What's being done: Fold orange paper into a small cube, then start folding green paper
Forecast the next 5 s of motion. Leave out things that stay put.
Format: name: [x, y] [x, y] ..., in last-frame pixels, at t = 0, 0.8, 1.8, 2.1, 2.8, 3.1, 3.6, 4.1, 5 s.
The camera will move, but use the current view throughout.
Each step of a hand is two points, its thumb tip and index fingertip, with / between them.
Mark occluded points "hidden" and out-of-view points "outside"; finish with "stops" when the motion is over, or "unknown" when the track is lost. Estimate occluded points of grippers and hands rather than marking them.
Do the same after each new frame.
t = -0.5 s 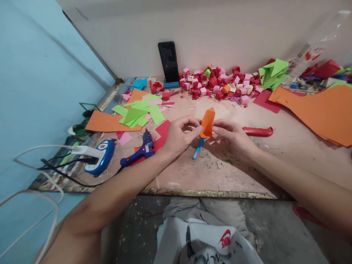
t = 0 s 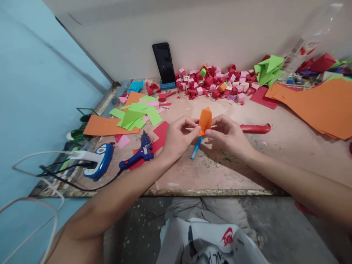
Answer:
orange origami paper cube: [205, 122] [206, 126] [212, 130] [211, 131] [203, 132] [202, 131] [202, 132] [206, 133] [204, 136]
left hand: [202, 127]/[198, 130] [206, 131]/[201, 122] [207, 134]/[206, 129] [208, 133]/[206, 131] [201, 129]/[201, 131] [201, 128]/[200, 131] [204, 129]/[203, 131] [207, 133]/[207, 131] [203, 134]/[205, 132]

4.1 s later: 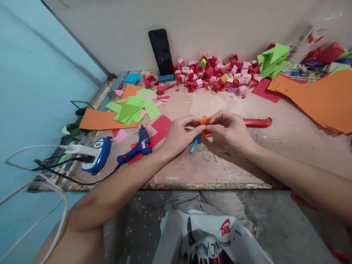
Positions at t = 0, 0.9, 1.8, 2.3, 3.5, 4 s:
left hand: [207, 127]/[207, 125] [203, 128]/[204, 126] [201, 125]/[201, 125] stops
right hand: [204, 127]/[210, 126] [205, 124]/[206, 125] [204, 123]/[203, 123] [203, 125]/[200, 123] stops

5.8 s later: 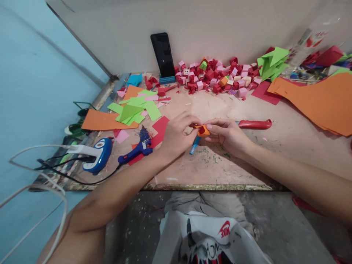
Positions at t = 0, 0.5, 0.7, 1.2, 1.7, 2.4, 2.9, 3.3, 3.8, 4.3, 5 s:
orange origami paper cube: [203, 131] [208, 127] [208, 127] [205, 129] [203, 134] [202, 132] [202, 134] [202, 132] [204, 133] [208, 125] [205, 125]
left hand: [197, 127]/[202, 128] [204, 130]/[207, 127] [203, 127]/[206, 126] [204, 128]/[206, 125] [198, 130]/[202, 130] [197, 128]/[204, 128] [197, 130]/[202, 135] [197, 129]/[204, 131] [199, 128]/[204, 131] [210, 132]/[206, 118] [203, 129]/[208, 121]
right hand: [205, 126]/[205, 126] [208, 122]/[209, 122] [209, 121]/[210, 122] [207, 124]/[207, 124] [203, 129]/[204, 129] [203, 128]/[207, 129] [202, 129]/[207, 131] [203, 128]/[207, 130] [204, 127]/[208, 130] [211, 120]/[213, 120] [205, 126]/[203, 120]

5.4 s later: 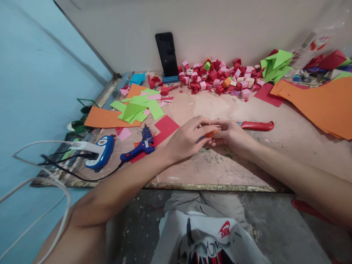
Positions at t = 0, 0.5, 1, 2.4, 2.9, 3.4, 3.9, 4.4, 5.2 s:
orange origami paper cube: [210, 133] [211, 136] [210, 136] [208, 132] [208, 132] [209, 134] [211, 136] [213, 139] [199, 121]
left hand: [210, 137]/[218, 132] [210, 141]/[219, 131] [210, 139]/[217, 132] [207, 134]/[214, 129] [207, 135]/[216, 128] [208, 136]/[216, 129] [209, 138]/[219, 133] [211, 140]/[220, 137] [203, 126]/[201, 117]
right hand: [207, 137]/[204, 127] [207, 138]/[202, 127] [211, 138]/[210, 144] [207, 130]/[205, 133] [212, 131]/[209, 135] [213, 131]/[212, 139] [212, 136]/[212, 144] [213, 138]/[211, 145] [210, 125]/[207, 122]

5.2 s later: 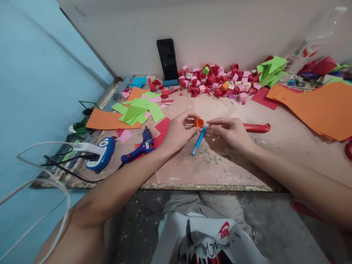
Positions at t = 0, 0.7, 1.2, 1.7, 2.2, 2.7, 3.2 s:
orange origami paper cube: [199, 123] [204, 127] [205, 130] [206, 126] [205, 127] [206, 126] [201, 126]
left hand: [202, 128]/[200, 119] [203, 131]/[206, 124] [204, 133]/[210, 126] [208, 136]/[209, 119] [212, 137]/[209, 126] [213, 135]/[210, 126] [205, 131]/[200, 122]
right hand: [209, 127]/[206, 124] [209, 126]/[211, 129] [205, 135]/[204, 138] [210, 131]/[207, 135] [211, 133]/[209, 135] [208, 132]/[207, 135] [207, 125]/[209, 133]

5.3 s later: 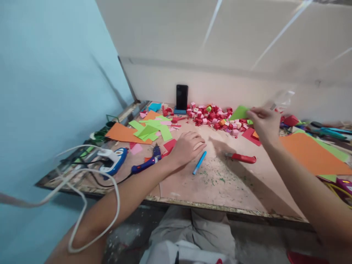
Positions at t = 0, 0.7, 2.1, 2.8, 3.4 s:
folded green paper: hidden [209, 138] [209, 149] [208, 157] [208, 159]
left hand: [206, 145]/[204, 146] [206, 139]/[203, 143] [210, 149]/[206, 152] [208, 150]/[201, 159] [207, 152]/[200, 159]

